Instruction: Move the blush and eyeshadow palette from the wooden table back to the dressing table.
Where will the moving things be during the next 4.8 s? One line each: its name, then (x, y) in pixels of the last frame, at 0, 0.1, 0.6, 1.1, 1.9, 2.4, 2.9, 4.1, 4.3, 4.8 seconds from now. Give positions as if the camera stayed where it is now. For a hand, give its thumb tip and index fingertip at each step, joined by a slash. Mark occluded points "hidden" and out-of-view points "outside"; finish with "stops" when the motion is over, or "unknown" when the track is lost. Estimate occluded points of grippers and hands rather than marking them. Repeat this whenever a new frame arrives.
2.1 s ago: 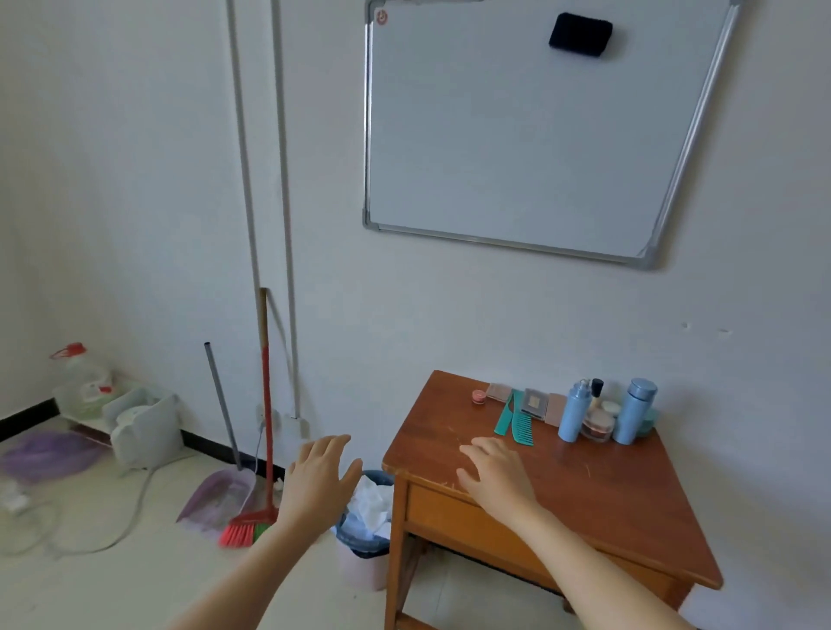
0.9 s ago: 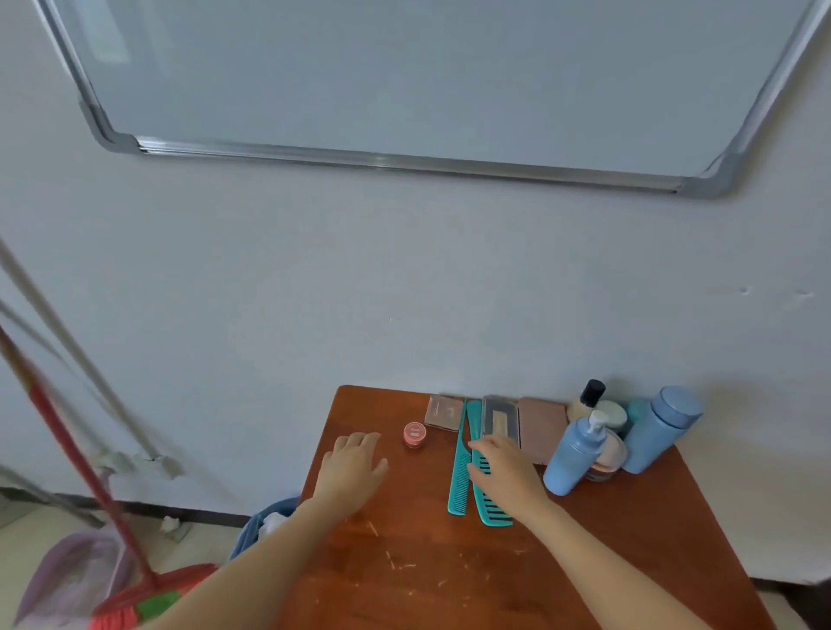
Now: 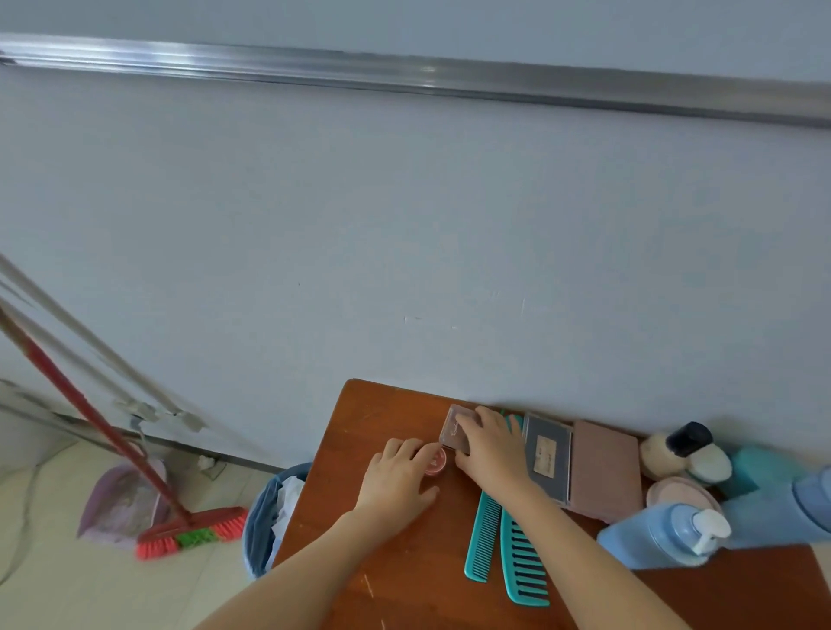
small round pink blush pot: (435, 460) (434, 461) (344, 494) (315, 492) outside hidden hidden hidden hidden hidden
small square eyeshadow palette: (456, 427) (455, 427) (433, 462) (425, 511) hidden hidden hidden hidden hidden hidden
left hand: (438, 474)/(441, 430) (438, 469)/(440, 428) (354, 497)/(343, 451) (319, 502)/(324, 450) outside unknown
right hand: (455, 443)/(456, 408) (454, 444)/(455, 409) (428, 477)/(436, 428) (409, 537)/(419, 471) unknown

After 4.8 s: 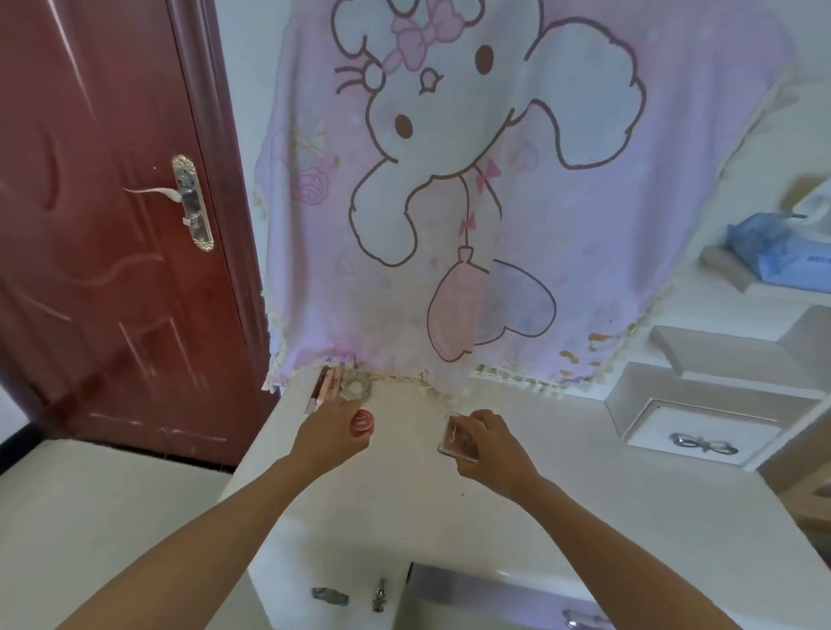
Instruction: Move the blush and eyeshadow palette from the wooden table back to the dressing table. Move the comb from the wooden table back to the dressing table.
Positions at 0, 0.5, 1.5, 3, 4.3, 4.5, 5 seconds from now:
small round pink blush pot: (362, 422) (372, 426) (379, 389) (380, 375) hidden hidden hidden
small square eyeshadow palette: (460, 439) (440, 427) (409, 408) (394, 402) hidden hidden hidden
left hand: (368, 426)/(364, 404) (377, 423)/(369, 399) (373, 396)/(374, 384) (318, 359)/(314, 340) unknown
right hand: (459, 456)/(452, 414) (442, 441)/(433, 410) (406, 419)/(404, 392) (391, 407)/(384, 374) unknown

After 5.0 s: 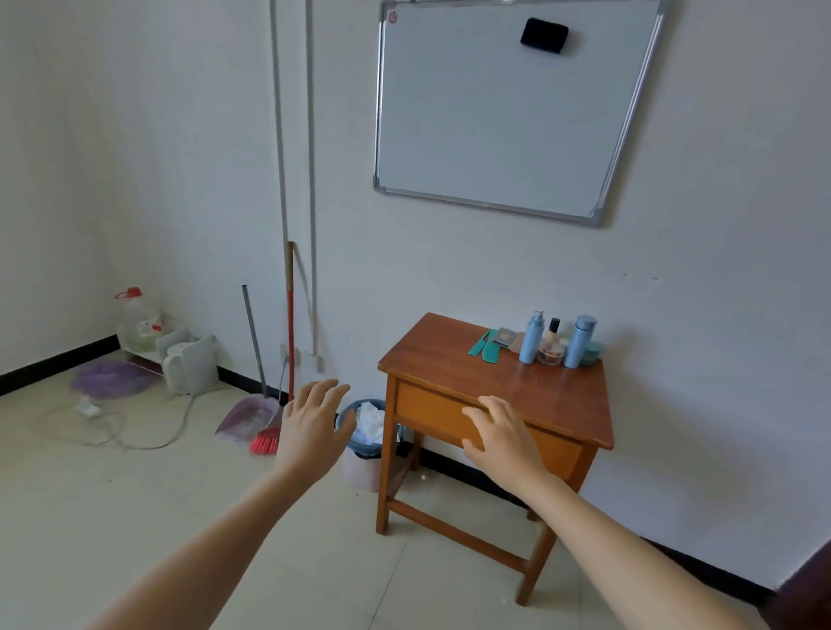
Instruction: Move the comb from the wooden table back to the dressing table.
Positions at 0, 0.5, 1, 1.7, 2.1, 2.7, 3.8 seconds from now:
teal rat-tail comb: (479, 344) (479, 344) (479, 344) (479, 344) (479, 344) (476, 341) (418, 337)
teal wide-tooth comb: (491, 347) (491, 347) (491, 347) (491, 347) (490, 346) (492, 344) (464, 339)
left hand: (351, 406)/(346, 378) (385, 357)/(383, 347) (424, 348)/(425, 345) (450, 351)/(447, 346) (451, 352)/(447, 346) (473, 349)/(464, 345) (421, 349)/(416, 354)
right hand: (462, 432)/(461, 401) (462, 378)/(463, 360) (472, 369)/(477, 360) (479, 354)/(491, 352) (482, 357)/(489, 351) (484, 357)/(494, 347) (460, 348)/(473, 336)

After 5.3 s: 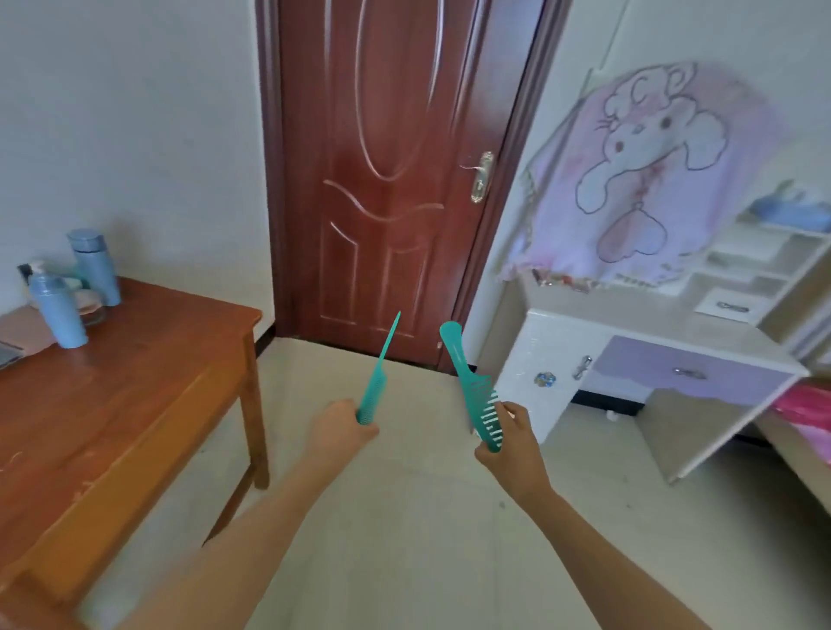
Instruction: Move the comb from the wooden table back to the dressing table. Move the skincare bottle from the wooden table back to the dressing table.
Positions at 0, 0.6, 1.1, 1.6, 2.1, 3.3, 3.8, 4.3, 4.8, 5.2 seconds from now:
teal rat-tail comb: (377, 382) (638, 421) (679, 368) (716, 339) (654, 328) (604, 296) stops
teal wide-tooth comb: (473, 387) (762, 441) (773, 386) (795, 360) (701, 336) (642, 306) (620, 294) (608, 293) stops
left hand: (373, 424)/(358, 420) (634, 459)/(621, 455) (680, 391)/(658, 381) (718, 359)/(707, 356) (659, 343)/(651, 341) (611, 305)/(601, 306) (607, 317)/(587, 307) (603, 320)/(587, 308) (604, 319)/(588, 308) (615, 308)/(583, 309)
right hand: (483, 445)/(487, 409) (769, 501)/(766, 451) (780, 430)/(784, 395) (798, 389)/(795, 362) (710, 359)/(701, 340) (651, 319)/(647, 309) (626, 307)/(623, 300) (613, 306)/(611, 297) (622, 308)/(617, 299) (624, 320)/(615, 315)

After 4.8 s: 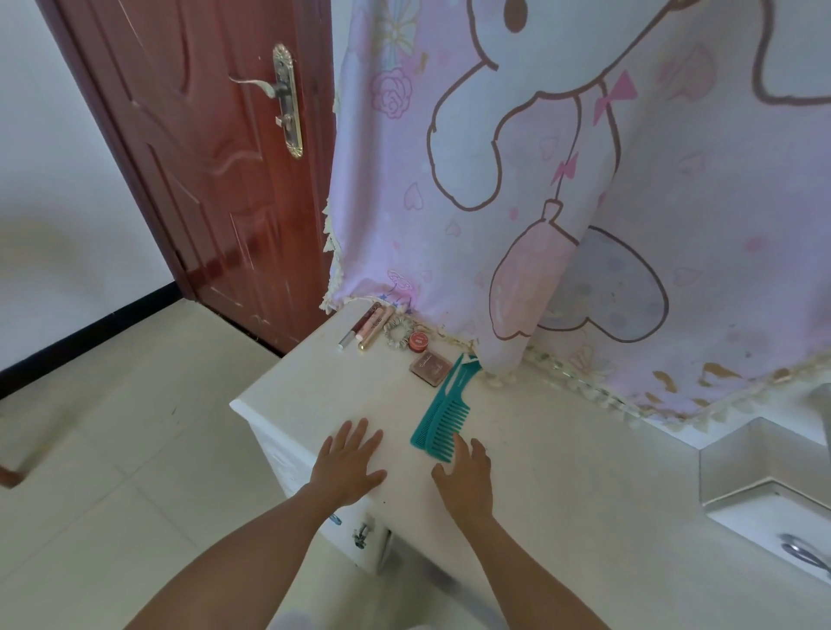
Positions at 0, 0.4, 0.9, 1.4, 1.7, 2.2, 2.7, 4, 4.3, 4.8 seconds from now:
left hand: (385, 466)/(379, 423) (341, 475)/(332, 432) (84, 569)/(60, 541) outside outside unknown
right hand: (439, 456)/(459, 424) (410, 493)/(418, 465) (196, 556)/(204, 518) outside outside outside outside outside outside outside

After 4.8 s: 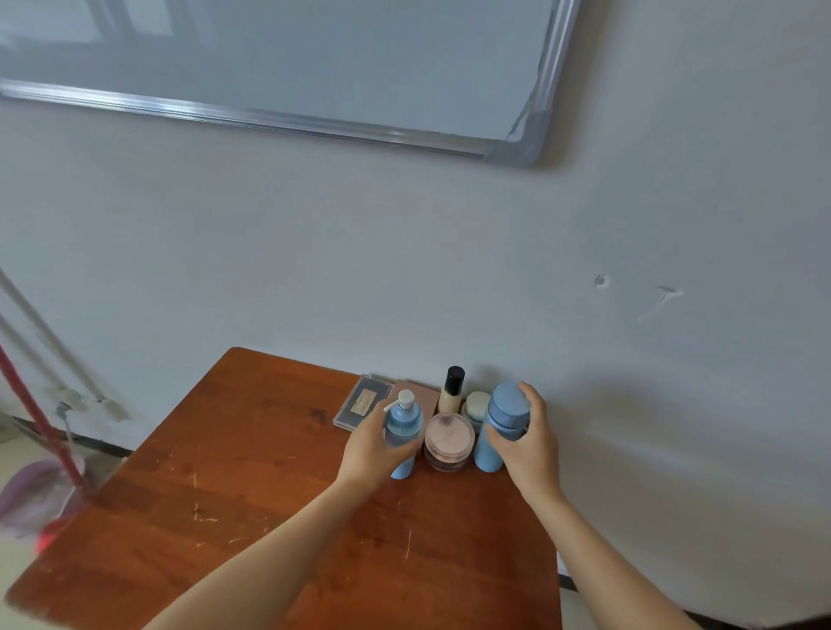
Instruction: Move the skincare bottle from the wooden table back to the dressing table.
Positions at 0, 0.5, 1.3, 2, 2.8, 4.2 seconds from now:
blue pump bottle: (404, 433) (438, 464) hidden hidden hidden hidden
blue bottle with wide cap: (501, 426) (537, 509) hidden hidden hidden hidden
left hand: (423, 438)/(404, 401) (444, 476)/(445, 423) unknown
right hand: (485, 429)/(517, 386) (501, 502)/(562, 472) unknown

